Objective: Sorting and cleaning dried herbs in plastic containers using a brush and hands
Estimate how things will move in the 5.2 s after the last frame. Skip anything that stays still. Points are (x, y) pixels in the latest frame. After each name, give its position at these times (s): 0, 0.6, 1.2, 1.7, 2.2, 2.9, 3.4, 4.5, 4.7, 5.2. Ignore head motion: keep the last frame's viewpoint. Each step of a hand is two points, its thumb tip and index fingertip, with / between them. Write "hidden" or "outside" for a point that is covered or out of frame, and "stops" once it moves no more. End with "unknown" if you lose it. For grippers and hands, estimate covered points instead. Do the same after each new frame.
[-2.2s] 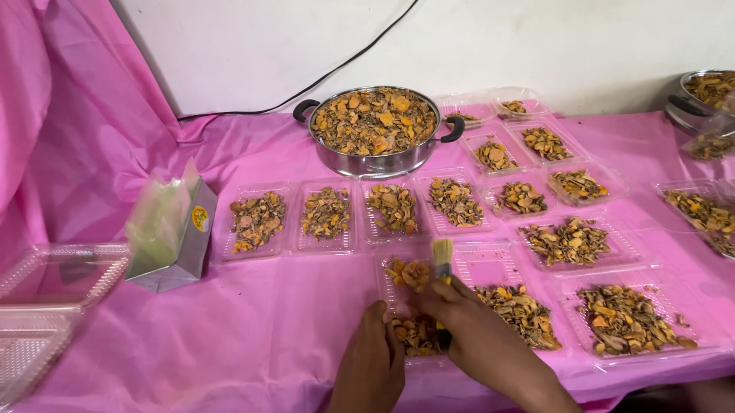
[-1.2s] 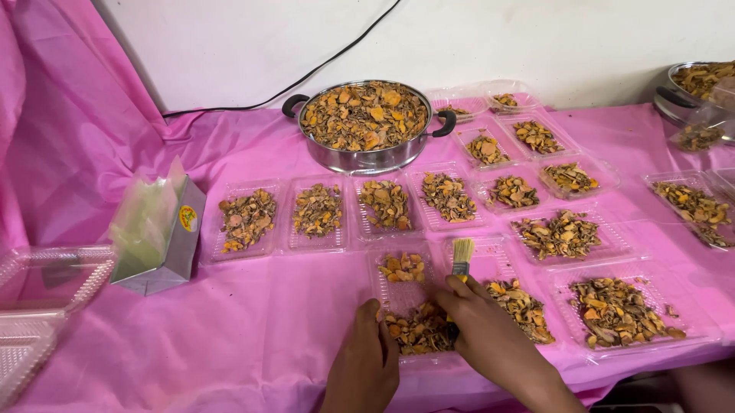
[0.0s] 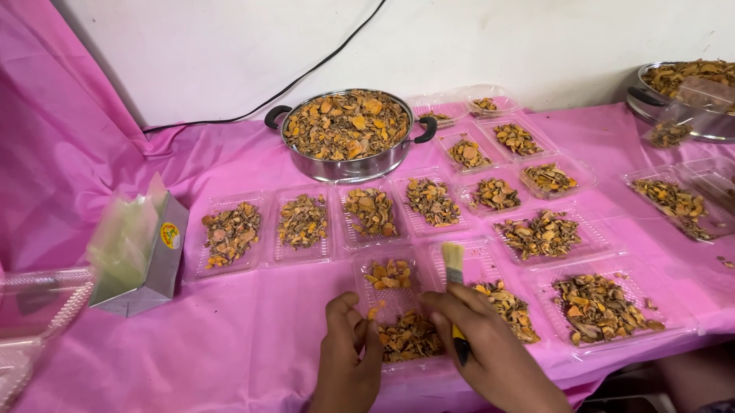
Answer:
yellow-handled paintbrush: (456, 291) (452, 280) (499, 308) (437, 330) (441, 336) (444, 327) (436, 296) (445, 314) (465, 326) (445, 360)
orange dried herb slice: (374, 310) (423, 330) (400, 311) (392, 290) (387, 279) (391, 294) (408, 311) (403, 311) (405, 310) (401, 302)
left hand: (374, 327)/(362, 300) (413, 323)/(415, 335) (390, 321)/(389, 328) (389, 300)/(401, 299) (384, 289)/(387, 303) (383, 299)/(397, 297) (398, 321)/(415, 302) (401, 337)/(399, 330) stops
right hand: (436, 321)/(418, 304) (431, 317)/(431, 323) (522, 327)/(482, 300) (441, 350)/(426, 334) (425, 369)/(429, 343) (475, 344)/(441, 328) (413, 318)/(410, 304) (443, 338)/(427, 321) (472, 343)/(457, 318) (468, 376)/(445, 355)

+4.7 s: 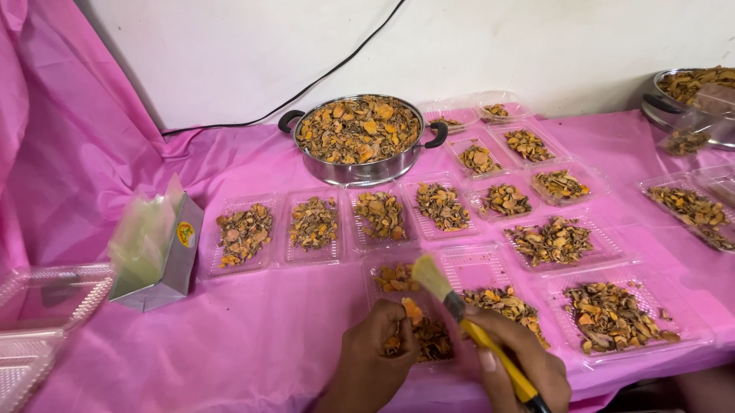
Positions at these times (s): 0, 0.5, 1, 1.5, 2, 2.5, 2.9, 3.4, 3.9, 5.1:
yellow-handled paintbrush: (472, 328) (451, 361) (451, 366) (439, 300) (434, 246) (425, 299) (444, 306) (454, 319) (445, 319) (474, 358)
small orange-brown herb slice: hidden hidden hidden hidden hidden hidden (418, 322) (421, 318) (417, 320) (408, 311)
left hand: (406, 339)/(405, 336) (409, 343)/(408, 333) (409, 339)/(401, 325) (411, 331)/(413, 325) (384, 328)/(374, 341) (377, 347)/(382, 354) (413, 326)/(415, 332) (417, 323)/(417, 334) (413, 326)/(407, 338) (403, 321)/(396, 333)
right hand: (479, 345)/(464, 320) (475, 378)/(451, 356) (460, 380)/(446, 379) (419, 321)/(419, 313) (421, 261)/(415, 259) (430, 318)/(403, 314) (419, 330)/(421, 324) (450, 342)/(432, 323) (435, 355)/(424, 326) (480, 376)/(462, 356)

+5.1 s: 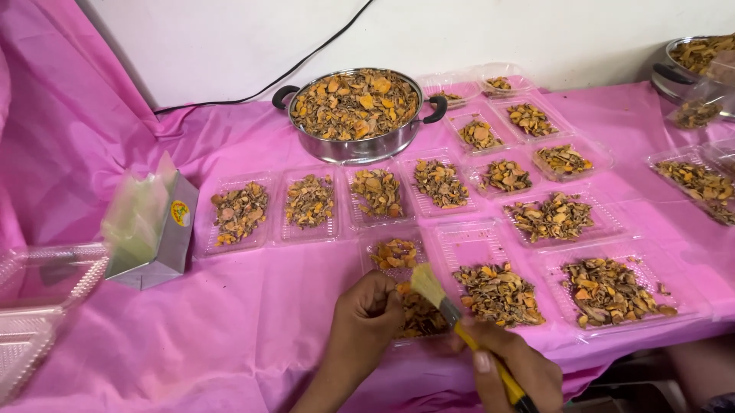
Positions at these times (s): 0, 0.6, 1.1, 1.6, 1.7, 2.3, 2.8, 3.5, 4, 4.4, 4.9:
yellow-handled paintbrush: (466, 333) (476, 328) (447, 289) (456, 290) (449, 287) (441, 352) (442, 333) (437, 284) (448, 233) (461, 276) (443, 283)
small orange-brown herb slice: (402, 288) (401, 286) (405, 300) (418, 301) (416, 303) (401, 291) (396, 288) (412, 304) hidden hidden hidden
left hand: (397, 298)/(390, 309) (397, 299)/(391, 309) (405, 311)/(409, 309) (416, 306)/(418, 315) (414, 311)/(414, 318) (402, 297)/(397, 310) (395, 300)/(393, 312) (406, 313)/(402, 319) (385, 312)/(393, 310) (385, 320)/(385, 327) (392, 314)/(398, 322)
right hand: (472, 349)/(454, 331) (476, 338)/(456, 319) (413, 308)/(416, 299) (429, 314)/(425, 306) (424, 319)/(422, 311) (467, 368)/(439, 372) (469, 364)/(440, 350) (414, 310)/(411, 297) (436, 256)/(418, 240) (442, 308)/(434, 301) (433, 306)/(422, 304)

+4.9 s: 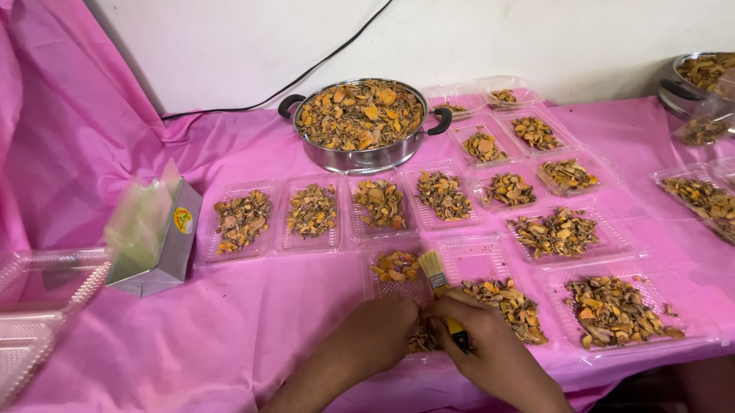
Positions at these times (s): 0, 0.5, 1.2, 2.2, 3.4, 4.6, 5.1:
yellow-handled paintbrush: (444, 301) (446, 297) (424, 307) (433, 304) (458, 355) (453, 292) (461, 350)
small brown herb piece: hidden hidden hidden (413, 332) (401, 313) (410, 302) (402, 308)
left hand: (391, 329)/(397, 338) (391, 330)/(393, 341) (387, 348)/(390, 361) (407, 334)/(415, 327) (401, 324)/(404, 332) (402, 321)/(403, 314) (402, 322)/(416, 312)
right hand: (434, 324)/(422, 322) (436, 322)/(425, 319) (417, 343)/(410, 345) (412, 334)/(416, 335) (493, 364)/(468, 352) (445, 311)/(432, 304) (486, 364)/(473, 369)

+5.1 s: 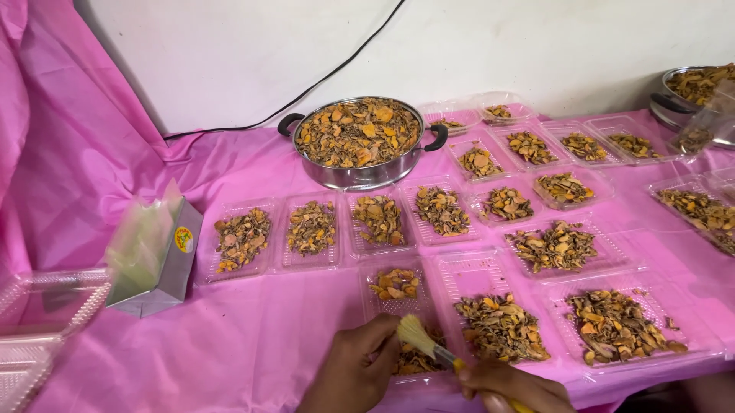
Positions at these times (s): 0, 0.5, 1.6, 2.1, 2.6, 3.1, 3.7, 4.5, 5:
yellow-handled paintbrush: (462, 367) (421, 318) (432, 329) (462, 357) (458, 360) (423, 303) (453, 296) (426, 307) (436, 302)
small brown herb piece: (401, 325) (403, 344) (411, 336) (404, 299) (401, 304) (400, 311) hidden hidden hidden
left hand: (402, 339)/(415, 328) (402, 347)/(405, 364) (406, 347)/(412, 328) (398, 322)/(401, 311) (397, 325)/(404, 307) (395, 324)/(401, 304) (379, 331)/(367, 345) (396, 323)/(393, 334) (406, 329)/(408, 339)
right hand: (487, 381)/(475, 386) (416, 341)/(404, 334) (422, 341)/(417, 333) (472, 361)/(458, 348) (469, 371)/(456, 356) (407, 317)/(401, 306) (445, 310)/(431, 295) (410, 328)/(402, 313) (418, 316)/(417, 319)

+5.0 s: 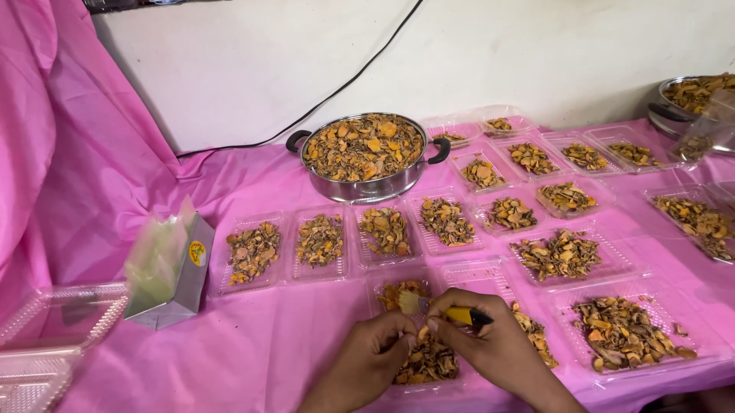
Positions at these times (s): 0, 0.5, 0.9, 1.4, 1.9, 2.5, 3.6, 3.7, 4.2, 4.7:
yellow-handled paintbrush: (444, 310) (472, 312) (465, 361) (445, 371) (477, 324) (464, 321) (449, 340) (447, 339) (444, 341) (455, 358)
thin pale herb slice: (421, 334) (408, 320) (403, 316) (404, 316) (416, 317) hidden hidden hidden hidden hidden
small orange herb chip: hidden hidden hidden hidden hidden hidden (427, 336) (424, 334) (422, 340) (399, 311)
left hand: (415, 337)/(418, 347) (403, 341)/(394, 347) (399, 339)/(390, 345) (403, 338)/(399, 345) (415, 334)/(416, 341) (397, 368)/(392, 369) (425, 344)/(422, 356) (423, 344)/(419, 357) (422, 343)/(411, 353) (411, 328)/(411, 332)
right hand: (427, 324)/(426, 326) (462, 317)/(455, 300) (471, 367)/(460, 349) (458, 378)/(443, 369) (466, 335)/(451, 311) (446, 340)/(441, 331) (436, 360)/(435, 346) (434, 360)/(433, 345) (430, 364)/(428, 347) (478, 368)/(454, 354)

